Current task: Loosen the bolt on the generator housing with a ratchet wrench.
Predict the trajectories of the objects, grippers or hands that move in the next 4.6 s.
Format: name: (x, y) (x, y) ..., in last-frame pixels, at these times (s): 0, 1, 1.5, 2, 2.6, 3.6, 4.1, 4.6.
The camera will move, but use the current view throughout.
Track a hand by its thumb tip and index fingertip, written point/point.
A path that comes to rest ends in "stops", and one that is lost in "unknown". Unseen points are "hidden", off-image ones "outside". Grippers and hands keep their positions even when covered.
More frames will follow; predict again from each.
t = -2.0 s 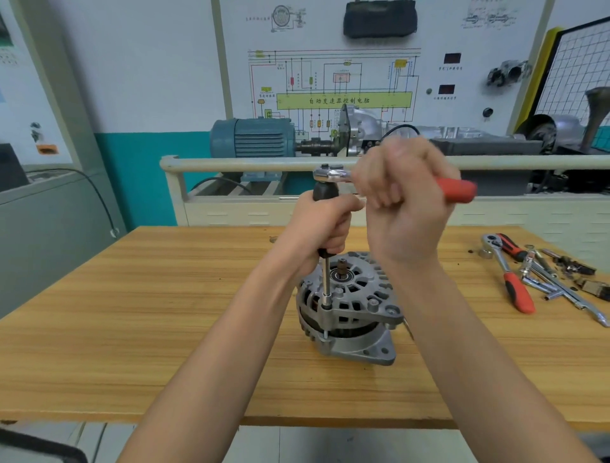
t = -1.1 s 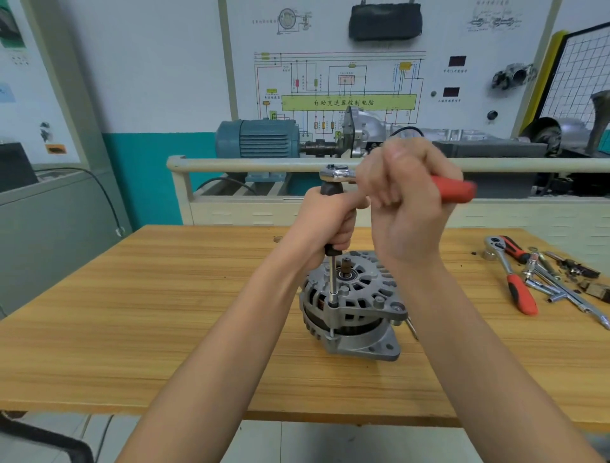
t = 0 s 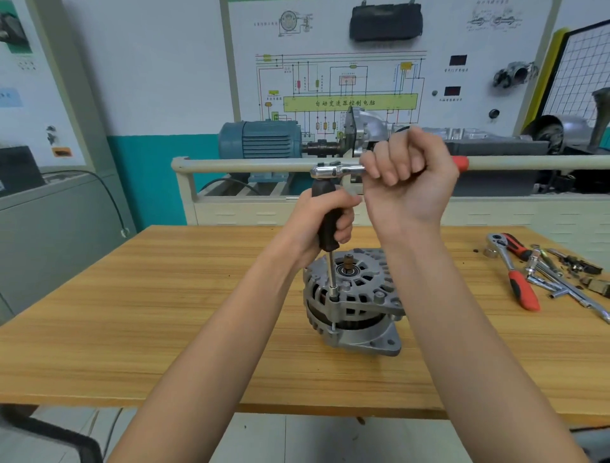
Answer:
small red-handled ratchet wrench: (386, 168) (371, 170) (380, 181) (381, 168) (377, 173) (403, 172) (382, 170) (365, 169)
left hand: (360, 203)/(341, 215) (360, 211)/(333, 216) (353, 200)/(340, 219) (355, 207)/(328, 220) (343, 200)/(317, 211) (338, 252)/(327, 267) (338, 252)/(339, 265) (351, 191)/(334, 220)
right hand: (396, 131)/(418, 169) (399, 142)/(419, 172) (357, 149)/(368, 193) (396, 134)/(413, 173) (375, 139)/(395, 176) (416, 140)/(436, 175) unknown

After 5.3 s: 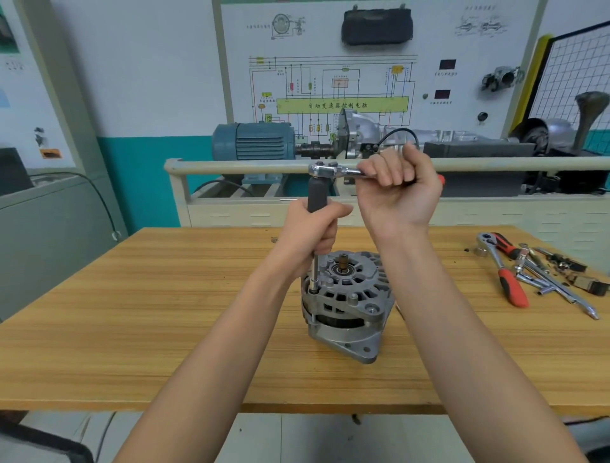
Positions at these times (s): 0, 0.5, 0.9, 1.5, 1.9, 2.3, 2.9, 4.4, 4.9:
small red-handled ratchet wrench: (375, 175) (369, 171) (374, 174) (364, 178) (366, 167) (369, 174) (355, 169) (367, 172) (368, 170)
left hand: (348, 210)/(324, 221) (347, 206)/(316, 218) (345, 211)/(314, 219) (336, 199)/(316, 205) (350, 204)/(328, 212) (338, 201)/(316, 210) (351, 196)/(326, 214) (343, 207)/(323, 207) (343, 200)/(318, 215)
right hand: (397, 145)/(412, 180) (389, 144)/(406, 169) (384, 138)/(395, 176) (364, 145)/(373, 182) (386, 136)/(405, 166) (377, 139)/(386, 175) (383, 138)/(403, 166) (383, 146)/(399, 175) (389, 135)/(382, 153)

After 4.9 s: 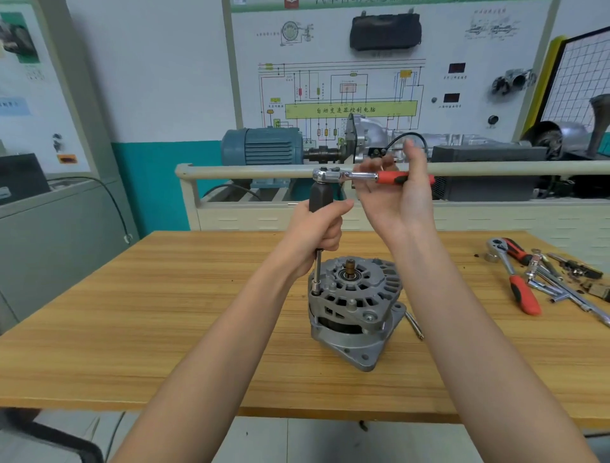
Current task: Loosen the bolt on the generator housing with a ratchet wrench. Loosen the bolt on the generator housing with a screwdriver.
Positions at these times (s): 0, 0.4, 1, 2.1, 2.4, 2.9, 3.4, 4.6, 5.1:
small red-handled ratchet wrench: (375, 177) (368, 178) (380, 163) (441, 333) (441, 333) (449, 335) (465, 340) stops
black-handled socket screwdriver: (318, 240) (317, 239) (319, 238) (325, 239) (326, 240) (327, 241) (329, 241) (353, 244) (353, 246)
left hand: (350, 206)/(324, 221) (346, 205)/(324, 216) (347, 207)/(324, 217) (355, 210)/(330, 222) (356, 210)/(333, 222) (356, 205)/(334, 218) (344, 228)/(352, 226) (357, 264)/(357, 242) (356, 268)/(358, 247)
right hand: (395, 142)/(389, 159) (329, 178)/(319, 159) (327, 164)/(321, 149) (416, 319)/(424, 309) (415, 316)/(425, 309) (395, 243)/(387, 230) (306, 278)/(312, 281) (343, 277)/(336, 283) (337, 284)/(334, 281)

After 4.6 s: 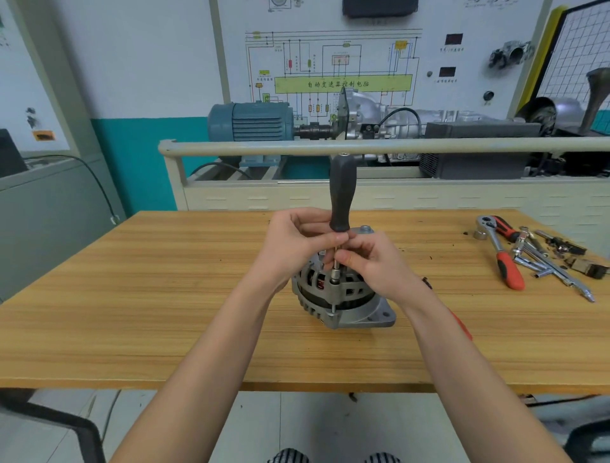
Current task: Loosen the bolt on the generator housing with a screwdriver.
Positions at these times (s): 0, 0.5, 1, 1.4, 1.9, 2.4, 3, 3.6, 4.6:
black-handled socket screwdriver: (340, 220) (340, 221) (336, 219) (339, 220) (342, 219) (342, 220) (346, 219) (353, 218) (342, 218)
left hand: (344, 240)/(344, 217) (343, 244)/(345, 223) (345, 246)/(332, 226) (344, 239)/(344, 214) (348, 210)/(352, 187) (363, 212)/(351, 187) (363, 203)/(356, 189) (366, 202)/(365, 187) (357, 214)/(345, 190)
right hand: (331, 253)/(323, 259) (325, 261)/(321, 257) (322, 264)/(322, 253) (328, 259)/(321, 258) (327, 258)/(322, 261) (329, 259)/(326, 262) (329, 248)/(324, 249) (339, 252)/(337, 249) (318, 259)/(322, 250)

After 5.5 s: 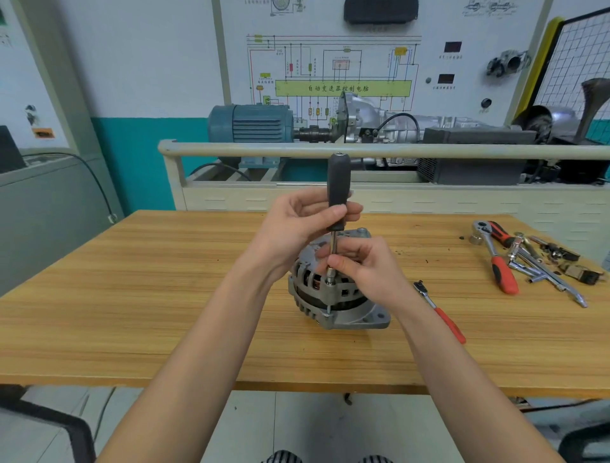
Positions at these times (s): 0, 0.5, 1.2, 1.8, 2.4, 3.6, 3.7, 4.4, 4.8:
left hand: (345, 211)/(351, 194) (341, 206)/(347, 190) (338, 208)/(348, 192) (334, 209)/(345, 195) (336, 206)/(347, 193) (333, 209)/(342, 192) (337, 211)/(334, 192) stops
right hand: (323, 256)/(317, 254) (323, 255)/(318, 251) (324, 256)/(315, 255) (320, 258)/(314, 252) (321, 257)/(315, 248) (321, 254)/(313, 249) (319, 255)/(311, 246) (305, 264)/(313, 256) (314, 259)/(310, 248)

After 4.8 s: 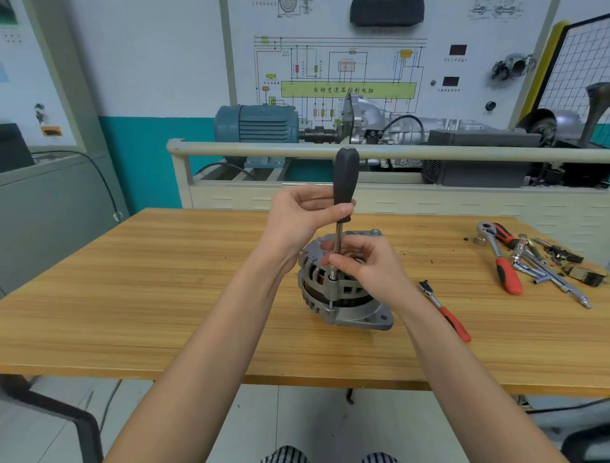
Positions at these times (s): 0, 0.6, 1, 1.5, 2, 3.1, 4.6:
black-handled socket screwdriver: (342, 215) (342, 216) (343, 214) (338, 214) (340, 213) (328, 211) (324, 210)
left hand: (349, 211)/(344, 193) (356, 214)/(346, 195) (346, 205)/(352, 189) (345, 204)/(348, 190) (345, 202)/(347, 190) (345, 211)/(330, 193) (348, 203)/(330, 186)
right hand: (324, 257)/(321, 245) (320, 261)/(321, 246) (328, 254)/(321, 250) (321, 256)/(318, 251) (319, 257)/(316, 245) (310, 259)/(312, 248) (309, 258)/(317, 250)

